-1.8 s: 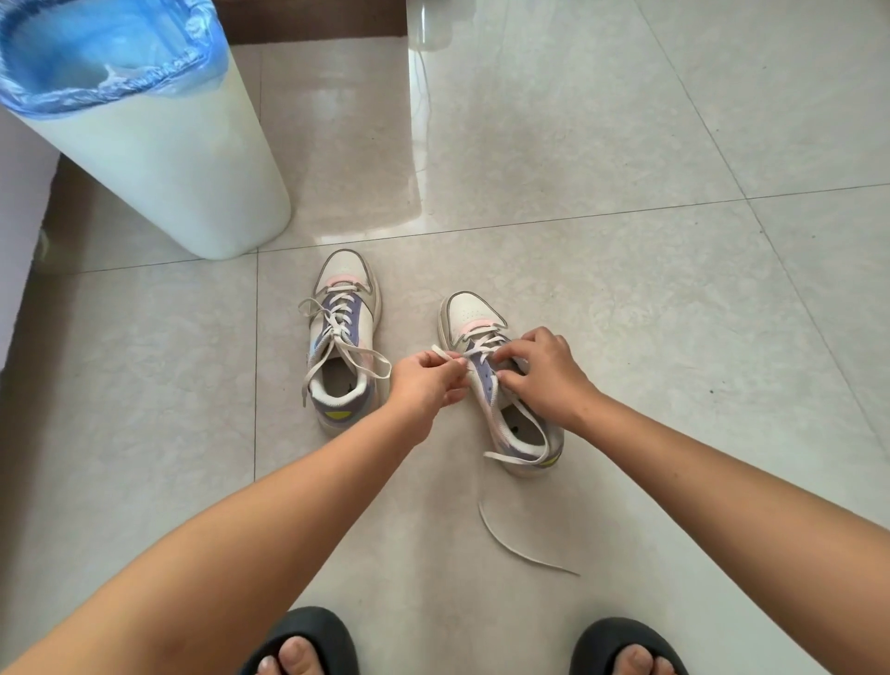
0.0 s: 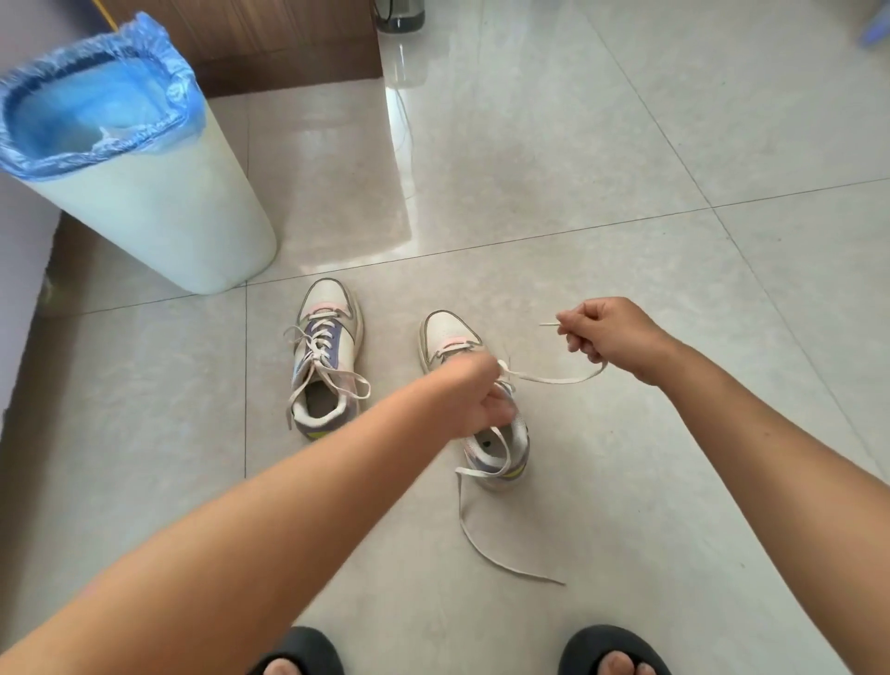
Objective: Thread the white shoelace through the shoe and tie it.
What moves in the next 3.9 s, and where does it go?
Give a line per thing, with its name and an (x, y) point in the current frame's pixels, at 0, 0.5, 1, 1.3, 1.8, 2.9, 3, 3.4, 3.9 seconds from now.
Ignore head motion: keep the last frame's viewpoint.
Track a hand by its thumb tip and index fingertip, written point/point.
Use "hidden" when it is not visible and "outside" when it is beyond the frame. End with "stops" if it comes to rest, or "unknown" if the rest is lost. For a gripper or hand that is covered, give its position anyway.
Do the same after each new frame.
white and purple sneaker: (474, 397) (472, 404) (492, 360) (517, 108) hidden hidden hidden hidden hidden
white shoelace: (503, 373) (480, 374) (495, 346) (541, 30) hidden hidden hidden hidden outside
right hand: (555, 315)/(557, 336) (488, 355)/(503, 371) (498, 305)/(496, 331) outside/(565, 52) unknown

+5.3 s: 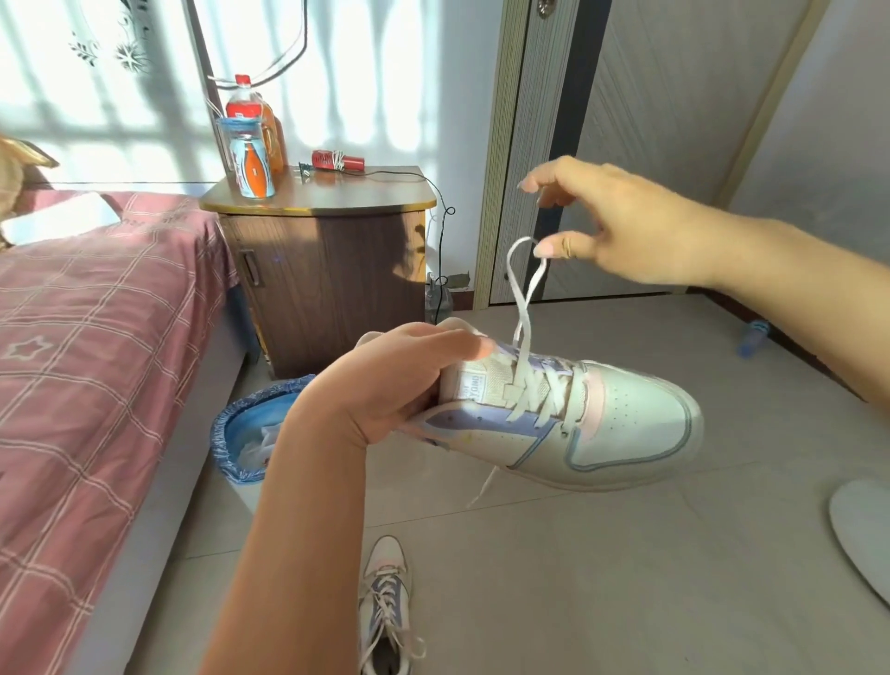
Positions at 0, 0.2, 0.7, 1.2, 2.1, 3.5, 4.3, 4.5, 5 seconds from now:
white and purple sneaker: (535, 411) (535, 400) (516, 403) (498, 391) (504, 374) (492, 517) (469, 557) (459, 563) (412, 576)
white shoelace: (531, 379) (531, 393) (522, 376) (524, 364) (542, 379) (502, 496) (482, 542) (466, 547) (397, 561)
left hand: (489, 367)/(484, 378) (466, 387)/(449, 395) (506, 369)/(500, 381) (516, 357)/(513, 357) (509, 358)/(515, 368) (501, 455)/(481, 454) (477, 484)/(466, 503) (469, 494)/(454, 509) (414, 519)/(438, 518)
right hand: (535, 252)/(527, 225) (515, 311)/(495, 300) (527, 343)/(514, 341) (547, 342)/(538, 348) (518, 332)/(500, 323) (505, 460)/(501, 470) (556, 483)/(555, 484) (590, 474)/(578, 471) (649, 501)/(643, 495)

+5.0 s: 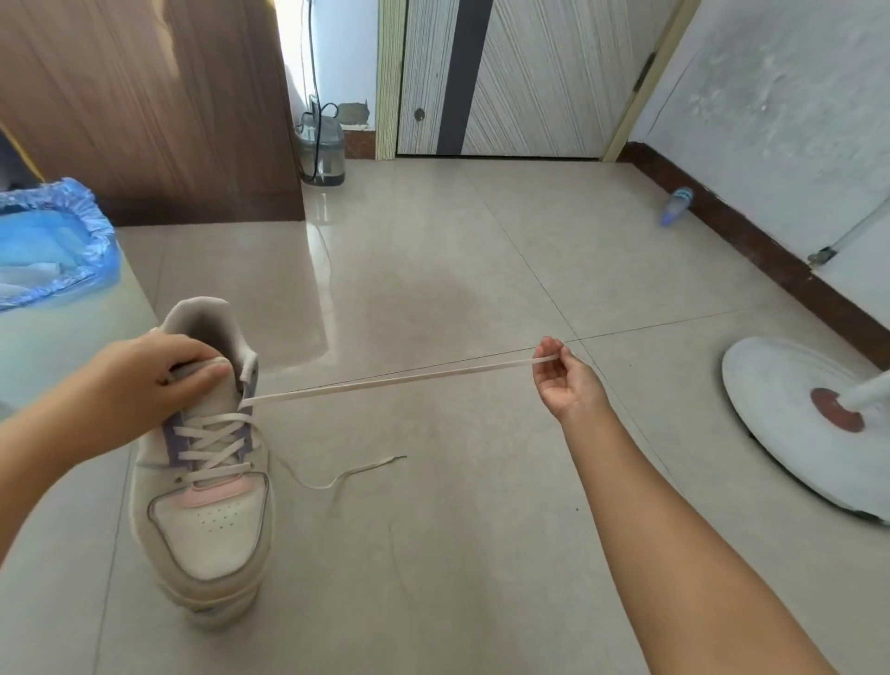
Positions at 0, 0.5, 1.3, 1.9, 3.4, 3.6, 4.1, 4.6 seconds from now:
white and purple sneaker: (206, 452) (252, 437) (308, 488) (307, 491) (328, 461) (329, 444) (292, 326) (313, 337)
white shoelace: (222, 438) (269, 429) (318, 437) (317, 444) (307, 406) (303, 394) (302, 328) (303, 343)
left hand: (219, 376)/(246, 367) (243, 369)/(223, 388) (307, 353)/(282, 395) (307, 359)/(283, 398) (269, 397)/(293, 414) (287, 396)/(308, 415) (257, 364)/(263, 351) (290, 383)/(309, 366)
right hand: (559, 349)/(553, 341) (539, 321)/(524, 324) (314, 404)/(316, 369) (319, 409)/(304, 376) (298, 420)/(312, 414) (324, 395)/(322, 405) (447, 599)/(454, 598) (322, 387)/(335, 397)

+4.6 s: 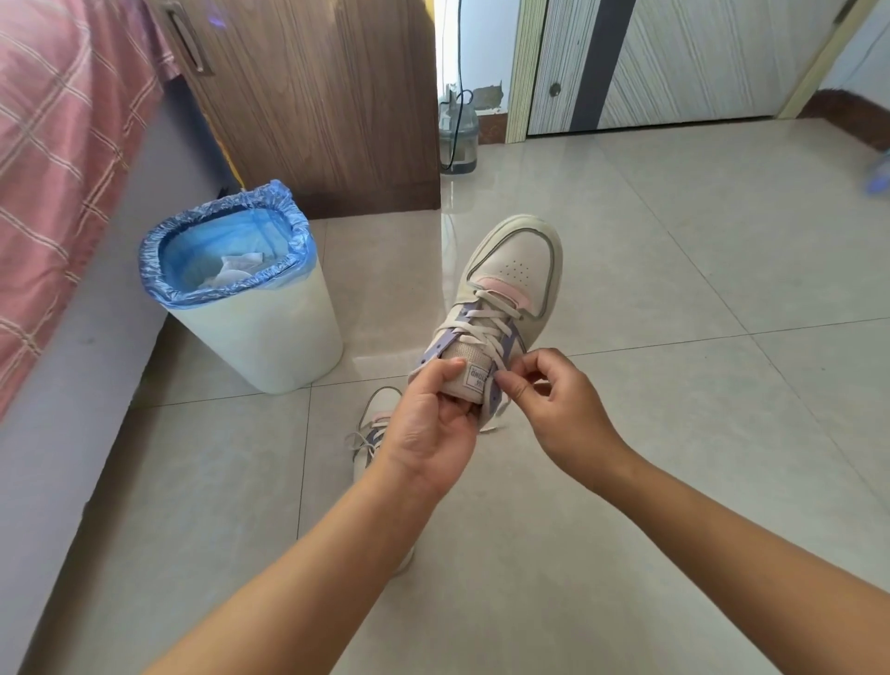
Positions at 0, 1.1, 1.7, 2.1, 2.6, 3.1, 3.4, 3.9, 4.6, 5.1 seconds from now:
white and purple sneaker: (491, 320) (497, 325) (508, 324) (513, 318) (528, 406) (521, 493) (529, 498) (531, 535) (531, 535) (554, 524)
white shoelace: (483, 326) (495, 324) (510, 336) (497, 324) (524, 381) (520, 429) (529, 444) (528, 494) (532, 495) (560, 488)
left hand: (470, 364)/(485, 348) (479, 367)/(489, 345) (483, 378)/(473, 343) (454, 362)/(501, 342) (503, 412)/(532, 408) (498, 468)/(482, 478) (503, 473)/(492, 473) (518, 550)/(494, 520) (506, 468)/(492, 494) (471, 403)/(461, 429)
right hand: (499, 370)/(513, 381) (532, 357)/(544, 345) (555, 363)/(562, 379) (535, 385)/(543, 367) (531, 450)/(559, 421) (540, 459)/(555, 449) (582, 482)/(583, 472) (567, 523)/(556, 504) (573, 494)/(583, 516) (654, 437)/(671, 461)

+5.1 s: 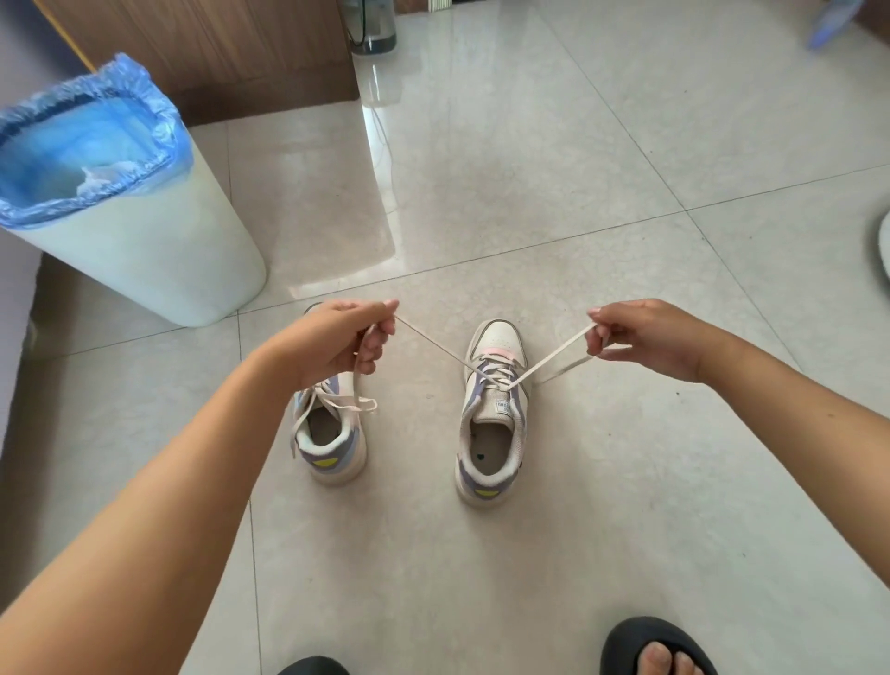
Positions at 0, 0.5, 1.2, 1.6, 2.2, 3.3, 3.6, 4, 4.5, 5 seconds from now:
white and purple sneaker: (492, 409) (544, 367) (508, 394) (537, 383) (523, 374) (513, 413) (513, 413) (513, 412) (508, 411) (505, 406)
white shoelace: (495, 374) (552, 328) (514, 354) (548, 346) (523, 337) (508, 375) (509, 375) (508, 376) (503, 374) (515, 383)
left hand: (397, 302)/(388, 329) (369, 277)/(376, 297) (362, 274)/(371, 287) (250, 281)/(250, 296) (295, 272)/(313, 272) (471, 380)/(468, 378) (486, 386)/(480, 381) (488, 390)/(487, 386) (503, 430)/(487, 398) (490, 423)/(474, 409)
right hand: (586, 314)/(600, 334) (595, 310)/(611, 332) (592, 297)/(588, 333) (632, 294)/(639, 293) (575, 363)/(585, 344) (517, 404)/(520, 398) (507, 403)/(506, 396) (505, 400)/(501, 395) (508, 399)/(506, 400) outside

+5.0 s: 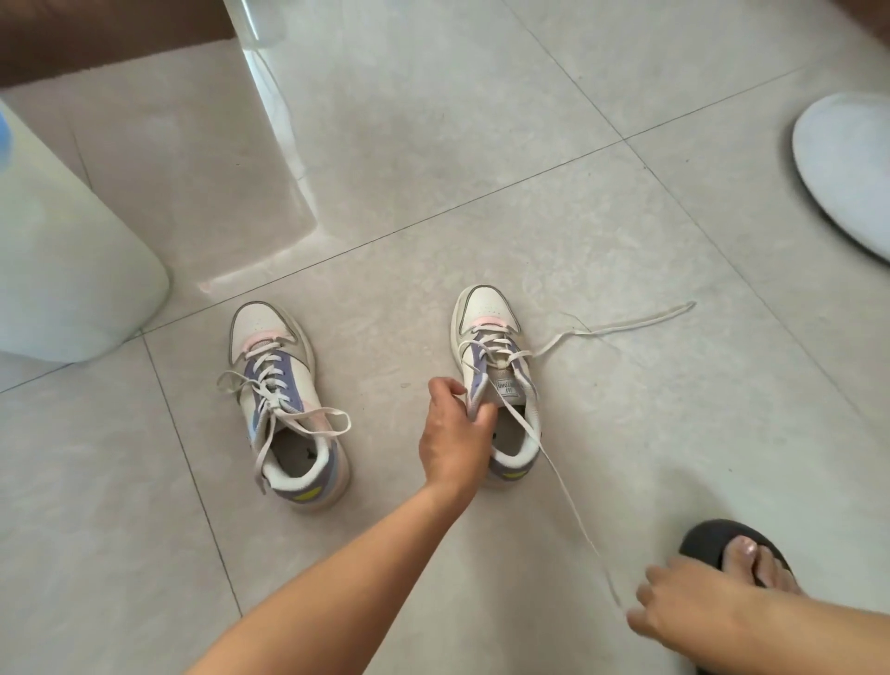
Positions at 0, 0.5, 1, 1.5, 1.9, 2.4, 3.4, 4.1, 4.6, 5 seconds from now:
white and purple sneaker: (495, 381) (493, 381) (493, 376) (489, 384) (492, 386) (485, 384) (477, 382) stops
white shoelace: (495, 352) (495, 348) (495, 347) (494, 357) (487, 353) (464, 352) (479, 345) (479, 344) (476, 349) (474, 350)
left hand: (482, 402)/(461, 392) (488, 406)/(466, 380) (476, 397)/(461, 378) (476, 398)/(457, 387) (475, 402)/(457, 395) (457, 398)/(425, 393) (476, 370)/(473, 361) (479, 368)/(475, 354) (473, 367)/(470, 360) (471, 369)/(472, 368)
right hand: (725, 669)/(673, 624) (515, 441)/(523, 420) (557, 480)/(553, 491) (532, 480)/(546, 490) (528, 373)/(522, 359) (668, 297)/(647, 290) (507, 350)/(516, 337) (500, 346)/(508, 339) (498, 369)/(498, 351) (495, 407)/(507, 366)

